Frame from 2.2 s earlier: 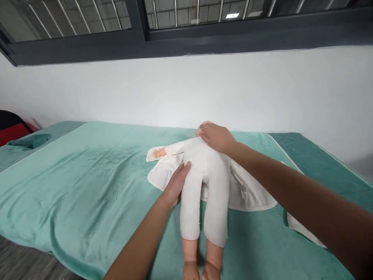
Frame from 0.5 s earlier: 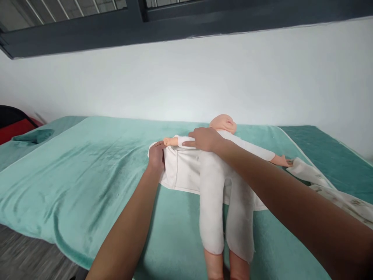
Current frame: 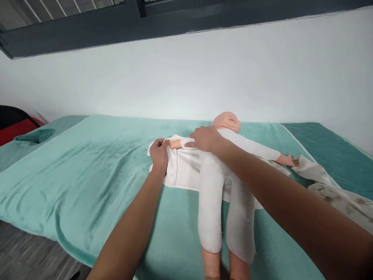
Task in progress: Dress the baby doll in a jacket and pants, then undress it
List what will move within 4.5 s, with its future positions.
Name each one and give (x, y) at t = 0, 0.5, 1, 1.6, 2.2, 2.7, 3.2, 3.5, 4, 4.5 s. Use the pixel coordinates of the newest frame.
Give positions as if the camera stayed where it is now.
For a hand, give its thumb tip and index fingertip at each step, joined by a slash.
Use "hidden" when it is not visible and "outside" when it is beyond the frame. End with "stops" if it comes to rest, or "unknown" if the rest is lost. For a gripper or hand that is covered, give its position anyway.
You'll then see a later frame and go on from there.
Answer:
baby doll: (224, 158) (224, 157) (224, 156) (208, 152) (205, 153) (207, 157) stops
white patterned baby jacket: (186, 167) (187, 168) (186, 167) (181, 167) (179, 163) (195, 149) (195, 158) stops
left hand: (168, 141)/(168, 142) (176, 140)/(179, 142) (176, 142)/(176, 144) (178, 141)/(179, 142) (189, 137)/(187, 132) (197, 163)/(204, 157) (170, 163)/(173, 159) (154, 153)/(157, 141) (148, 155)/(151, 141) (154, 154)/(161, 142)
right hand: (186, 144)/(195, 143) (188, 139)/(191, 137) (247, 144)/(247, 144) (228, 142)/(232, 134) (222, 146)/(228, 135) (223, 146)/(228, 135) (235, 142)/(230, 142) (200, 126)/(202, 124) (206, 126)/(202, 122) (228, 135)/(224, 132)

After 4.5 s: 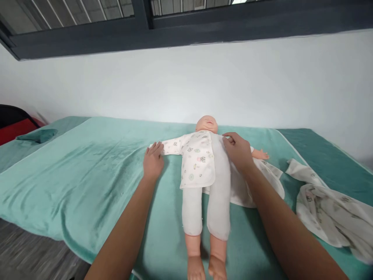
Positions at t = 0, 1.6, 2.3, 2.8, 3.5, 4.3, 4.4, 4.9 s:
white patterned baby jacket: (198, 159) (238, 175) (238, 175) (244, 172) (214, 154) (212, 156) (210, 157) (205, 158)
left hand: (158, 156)/(163, 144) (235, 144)/(240, 140) (231, 142)/(238, 139) (227, 148)/(230, 142) (204, 129)/(209, 130) (204, 132)/(207, 129) (201, 129)/(203, 127) (153, 157)/(151, 148)
right hand: (228, 139)/(224, 136) (252, 150)/(254, 145) (259, 147)/(258, 149) (277, 139)/(272, 142) (220, 176)/(216, 170) (220, 179)/(216, 181) (224, 174)/(221, 177) (224, 164)/(232, 179)

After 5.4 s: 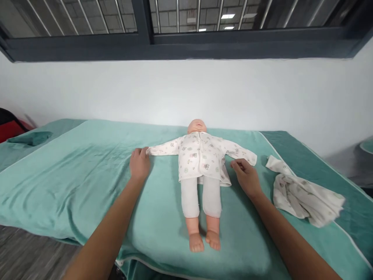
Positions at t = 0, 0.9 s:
left hand: (148, 154)/(149, 148) (188, 145)/(185, 140)
right hand: (231, 160)/(230, 164) (218, 149)/(223, 142)

